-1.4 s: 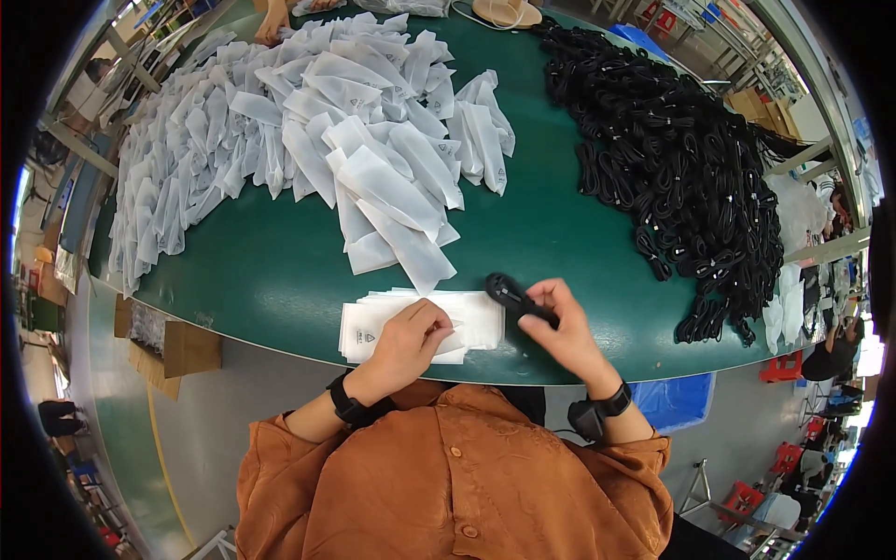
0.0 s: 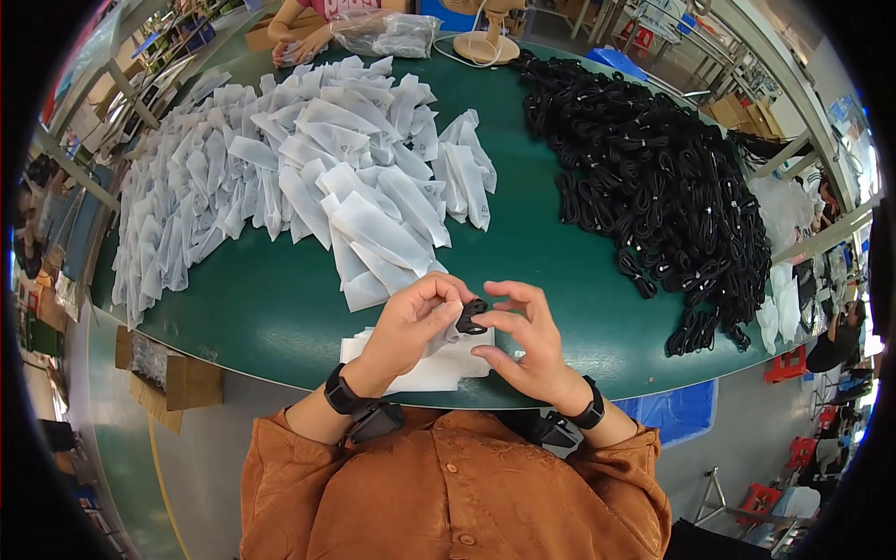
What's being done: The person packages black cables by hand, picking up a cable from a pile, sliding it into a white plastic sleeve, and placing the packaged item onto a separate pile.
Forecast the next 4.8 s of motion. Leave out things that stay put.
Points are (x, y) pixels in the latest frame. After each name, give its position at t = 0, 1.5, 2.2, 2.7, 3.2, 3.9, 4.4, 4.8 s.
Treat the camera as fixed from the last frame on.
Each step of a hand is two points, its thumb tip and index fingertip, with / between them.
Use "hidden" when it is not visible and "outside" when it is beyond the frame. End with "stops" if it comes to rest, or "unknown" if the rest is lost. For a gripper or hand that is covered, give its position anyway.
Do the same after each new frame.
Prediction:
pile of white sleeved cables: (301, 168) (301, 168) (292, 146) (285, 140) (281, 151) stops
pile of black cables: (658, 189) (658, 189) (658, 189) (650, 181) (646, 186) (647, 202) (638, 202) (638, 202)
coiled black cable: hidden hidden hidden hidden hidden hidden (528, 239) (499, 339)
left hand: (456, 303)/(456, 307) (368, 297)/(393, 240) (336, 230)/(362, 196) (322, 232)/(348, 195) (322, 224)/(352, 188) (414, 351)/(419, 323) (439, 362)/(434, 359) (437, 360)/(435, 358)
right hand: (479, 343)/(485, 315) (463, 247)/(484, 179) (411, 191)/(410, 138) (679, 162)/(709, 144) (636, 188)/(656, 163) (577, 260)/(589, 213) (512, 278)/(522, 260) (513, 352)/(510, 326)

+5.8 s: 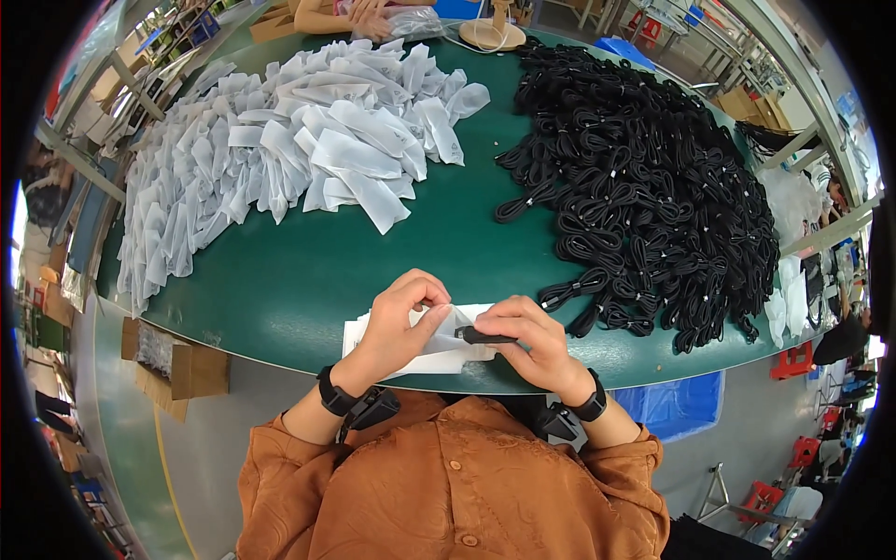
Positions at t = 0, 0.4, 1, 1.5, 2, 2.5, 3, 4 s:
coiled black cable: (473, 335) (384, 249) (324, 234) (324, 234) (324, 234) (324, 234) hidden hidden
white plastic sleeve: (434, 329) (379, 242) (322, 234) stops
coiled black cable: (571, 290) (544, 303) (507, 319) (488, 354) (473, 350) (465, 321) (434, 277) (373, 226)
white plastic sleeve: hidden (420, 337) (420, 337) (415, 342) (416, 336) (431, 336) (429, 274) (376, 235)
left hand: (445, 311)/(442, 308) (359, 204)/(369, 195) (445, 346)/(443, 341) (445, 348)/(447, 344) (443, 334)/(443, 330) (450, 301)/(446, 305) (390, 245)/(401, 242) (438, 343)/(433, 341)
right hand: (489, 335)/(480, 318) (529, 298)/(528, 280) (515, 333)/(511, 300) (492, 364)/(478, 341) (480, 363)/(474, 336) (475, 333)/(482, 305) (498, 326)/(516, 309) (518, 352)/(506, 340)

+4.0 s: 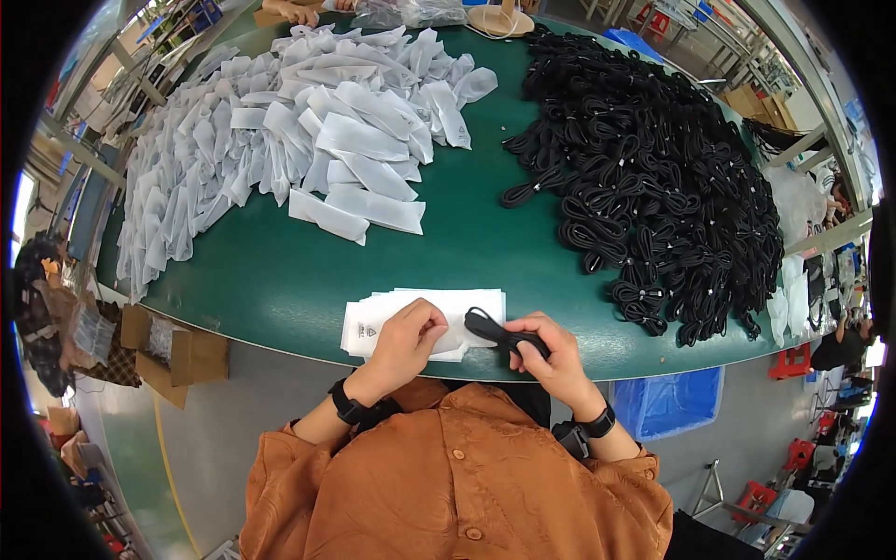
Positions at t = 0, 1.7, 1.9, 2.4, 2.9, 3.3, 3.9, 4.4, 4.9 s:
coiled black cable: (504, 335) (349, 185) (349, 185) (349, 185) hidden hidden hidden hidden hidden
white plastic sleeve: (420, 323) (349, 185) (349, 185) (349, 185) hidden hidden hidden hidden hidden
coiled black cable: hidden (500, 313) (488, 330) (483, 333) (388, 254) (334, 212) stops
white plastic sleeve: hidden (421, 324) (415, 328) (417, 312) (386, 250) (334, 210) stops
coiled black cable: hidden hidden hidden hidden hidden (589, 273) (495, 318) (492, 327) (490, 340)
left hand: (442, 328)/(438, 326) (443, 325)/(440, 322) (441, 321)/(438, 319) (449, 322)/(451, 318) (354, 220)/(358, 208) (454, 331)/(452, 322) (451, 322)/(446, 319) (446, 322)/(442, 319) (454, 335)/(456, 332)
right hand: (523, 339)/(511, 326) (527, 324)/(524, 306) (510, 339)/(504, 326) (494, 340)/(487, 325) (544, 269)/(549, 246) (587, 285)/(596, 270) (512, 341)/(501, 309) (514, 341)/(494, 317) (501, 350)/(487, 331)

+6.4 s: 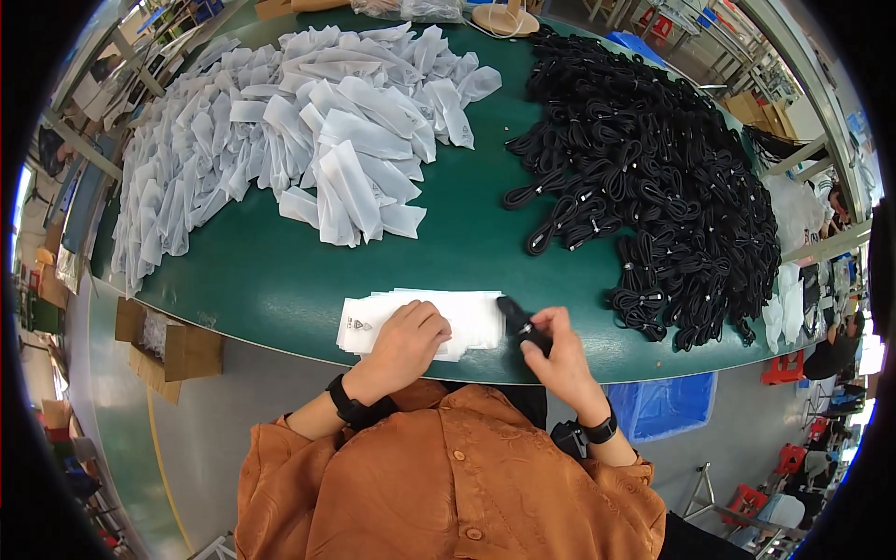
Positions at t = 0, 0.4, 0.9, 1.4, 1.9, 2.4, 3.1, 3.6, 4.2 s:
coiled black cable: (524, 325) (486, 343) (480, 329) (445, 273) (463, 290) (478, 309) (380, 166) stops
white plastic sleeve: (417, 323) (414, 327) (410, 291) (439, 280) (457, 303) (476, 309) (380, 166) stops
coiled black cable: hidden (546, 230) (546, 230) (546, 230) (546, 230) (546, 230) (520, 258) (484, 332) (472, 318)
left hand: (445, 335)/(444, 328) (440, 326)/(435, 323) (452, 323)/(449, 318) (436, 247)/(439, 256) (450, 256)/(472, 258) (488, 311)/(497, 271) (450, 338)/(448, 331) (443, 321)/(438, 318) (455, 309)/(449, 305)
right hand: (524, 341)/(535, 322) (492, 355)/(493, 334) (484, 340)/(481, 319) (491, 310)/(492, 285) (484, 303)/(470, 294) (497, 285)/(496, 279) (520, 275)/(518, 247) (503, 345)/(495, 323) (488, 332)/(479, 311)

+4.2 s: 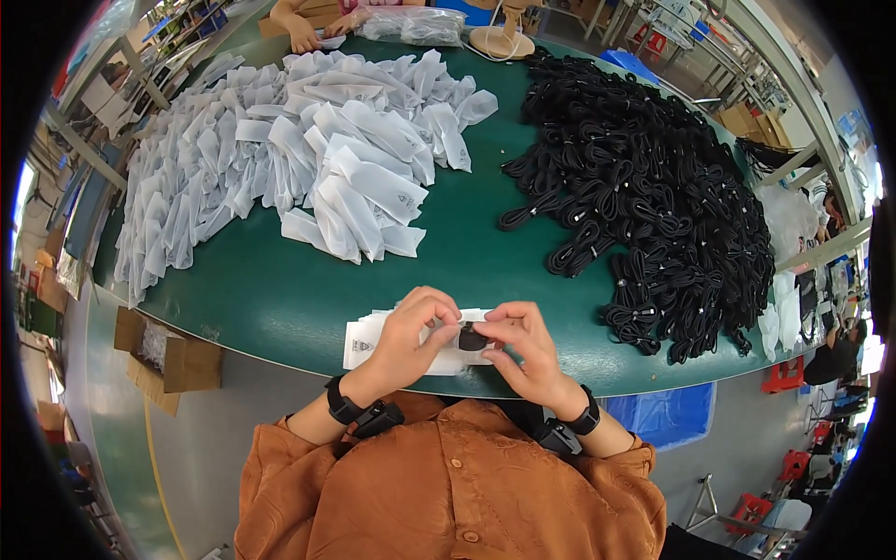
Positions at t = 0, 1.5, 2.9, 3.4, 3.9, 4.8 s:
coiled black cable: (470, 336) (385, 221) (385, 221) hidden hidden hidden
white plastic sleeve: (431, 336) (385, 221) (385, 221) hidden hidden hidden
coiled black cable: (574, 255) (493, 331) (474, 339) (429, 264) (402, 206) (402, 206)
white plastic sleeve: hidden (419, 342) (432, 334) (426, 258) (403, 206) (403, 206)
coiled black cable: hidden (592, 291) (592, 291) (592, 291) (550, 302) (479, 354)
left hand: (454, 327)/(449, 323) (445, 335)/(440, 332) (456, 323)/(452, 317) (393, 224)/(396, 221) (454, 361)/(454, 354) (455, 338)/(452, 334)
right hand: (486, 349)/(477, 329) (508, 340)/(509, 320) (489, 344)/(481, 324) (507, 305)/(510, 276) (548, 315)/(559, 305) (492, 356)/(483, 340)

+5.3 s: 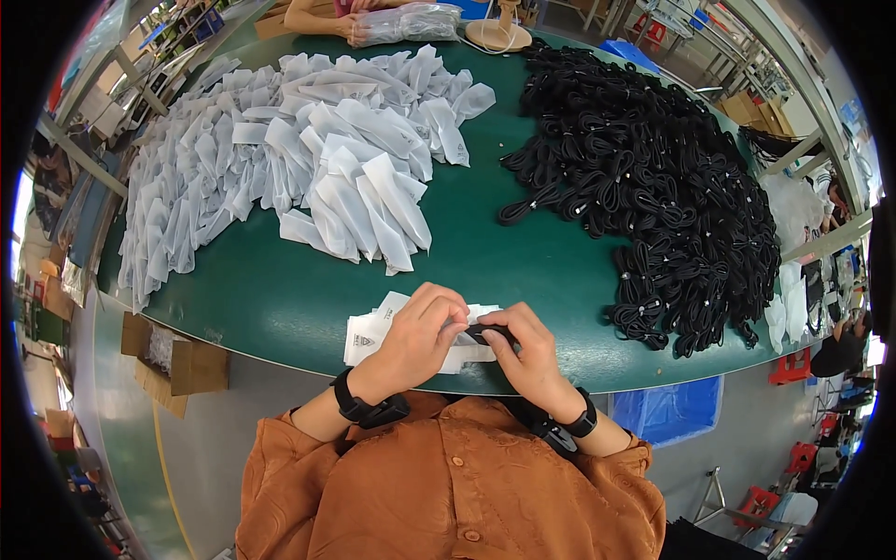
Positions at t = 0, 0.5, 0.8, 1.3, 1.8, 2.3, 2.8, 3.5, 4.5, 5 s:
coiled black cable: (483, 333) (490, 310) (480, 294) (387, 256) (301, 219) (301, 219) (301, 219) hidden hidden hidden
white plastic sleeve: (417, 319) (416, 305) (446, 304) (370, 260) (301, 219) (301, 219) (301, 219) hidden hidden hidden
coiled black cable: hidden hidden hidden hidden (543, 292) (498, 339) (493, 340) hidden hidden hidden
coiled black cable: hidden hidden hidden (620, 310) (593, 330) stops
left hand: (462, 328)/(460, 321) (471, 315)/(473, 311) (467, 291)/(459, 285) (316, 165)/(308, 152) (452, 347)/(446, 343) (446, 334)/(442, 331) (464, 337)/(466, 333) (333, 232)/(291, 187) (322, 198)/(320, 162) (310, 204)/(303, 166)
right hand: (490, 331)/(486, 317) (492, 299)/(488, 297) (487, 302)/(485, 287) (623, 290)/(634, 267) (552, 304)/(555, 277) (504, 352)/(500, 326) (494, 347)/(493, 328) (459, 287)/(476, 214) (342, 204)/(349, 141) (519, 178)/(537, 143)

